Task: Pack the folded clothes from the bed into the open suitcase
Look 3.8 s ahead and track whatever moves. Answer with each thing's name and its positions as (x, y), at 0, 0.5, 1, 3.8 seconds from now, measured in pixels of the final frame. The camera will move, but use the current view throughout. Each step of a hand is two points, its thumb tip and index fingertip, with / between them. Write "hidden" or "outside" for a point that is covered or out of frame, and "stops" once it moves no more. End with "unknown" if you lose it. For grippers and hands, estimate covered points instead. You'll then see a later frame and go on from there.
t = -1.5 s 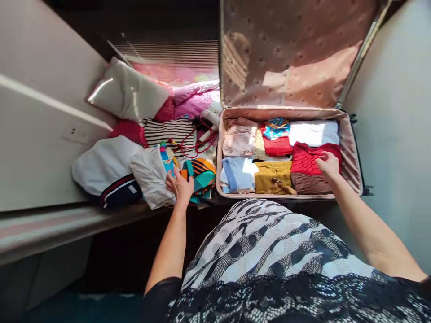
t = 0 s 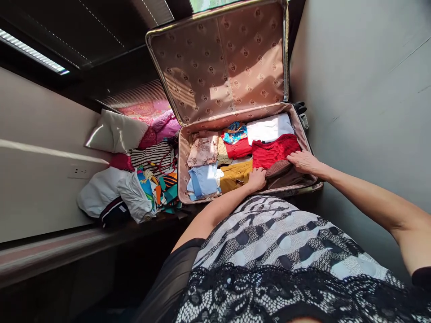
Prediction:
red and brown knit sweater: (280, 161) (273, 144) (250, 158) (156, 199)
left hand: (265, 180)/(266, 172) (251, 148)/(255, 145) (228, 143)/(230, 142) (172, 213)/(162, 208)
right hand: (293, 162)/(289, 162) (293, 139)/(292, 139) (265, 133)/(263, 135) (159, 186)/(153, 181)

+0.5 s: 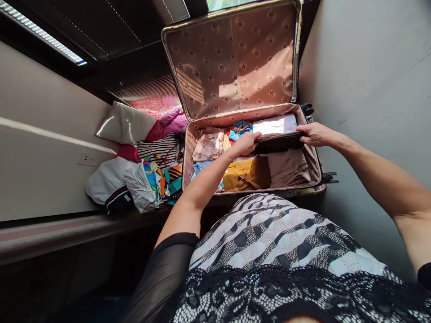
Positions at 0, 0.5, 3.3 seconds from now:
red and brown knit sweater: (279, 142) (255, 156) (161, 190)
left hand: (256, 146)/(260, 143) (234, 141)/(236, 140) (174, 206)/(165, 200)
right hand: (299, 140)/(298, 140) (271, 133)/(269, 135) (164, 178)/(158, 173)

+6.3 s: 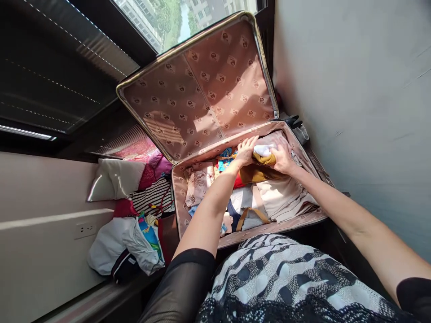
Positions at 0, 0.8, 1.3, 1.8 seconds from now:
mustard yellow garment: (265, 161) (242, 237) (194, 264) (207, 214)
white garment with blue trim: (265, 150) (232, 211) (181, 226) hidden
small white garment: hidden (265, 154) (262, 155) (275, 142)
left hand: (255, 163)/(257, 140) (216, 222)/(218, 215) (191, 259)/(192, 249) (205, 214)/(206, 205)
right hand: (264, 166)/(262, 157) (253, 191)/(244, 170) (262, 146)/(266, 145) (270, 132)/(270, 126)

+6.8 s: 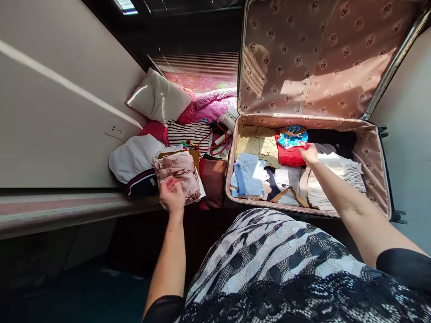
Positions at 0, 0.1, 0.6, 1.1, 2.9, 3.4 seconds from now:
red and blue-patterned clothes bundle: (292, 145) (292, 146) (290, 145) (290, 146) hidden (283, 148)
left hand: (178, 182)/(174, 178) (203, 183)/(201, 179) (240, 196)/(241, 193) (251, 192)/(252, 190) (246, 182)/(243, 181) (243, 181)/(245, 180)

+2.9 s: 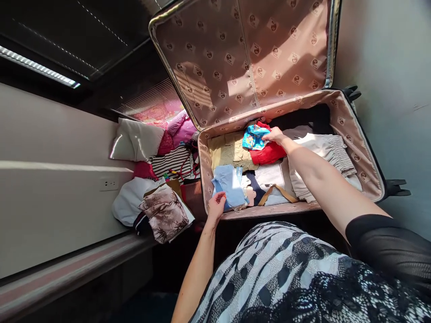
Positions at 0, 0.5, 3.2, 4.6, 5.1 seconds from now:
red and blue-patterned clothes bundle: hidden (255, 147) (222, 187) (124, 203) (156, 136)
light blue garment: (229, 185) (229, 185) (227, 179) (138, 174) (177, 139)
pale peach garment: (250, 195) (250, 195) (250, 195) (158, 194) (167, 169)
left hand: (227, 196)/(226, 195) (225, 194)/(227, 193) (229, 190)/(222, 186) (140, 186)/(146, 180) (166, 157)/(163, 149)

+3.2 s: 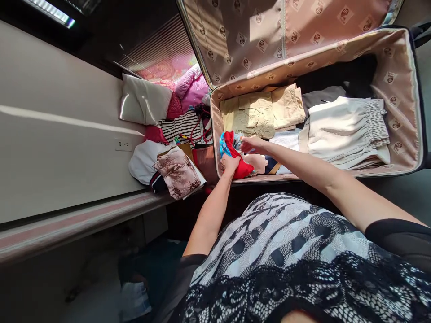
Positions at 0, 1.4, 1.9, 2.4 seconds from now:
red and blue-patterned clothes bundle: (233, 153) (138, 153) (164, 88) (203, 128)
light blue garment: (239, 144) (149, 126) (188, 93) hidden
pale peach garment: (256, 162) (181, 144) (184, 125) hidden
left hand: (240, 157)/(233, 152) (152, 138)/(158, 134) (176, 114)/(172, 104) (214, 146)/(212, 135)
right hand: (236, 143)/(242, 149) (180, 165)/(163, 142) unknown

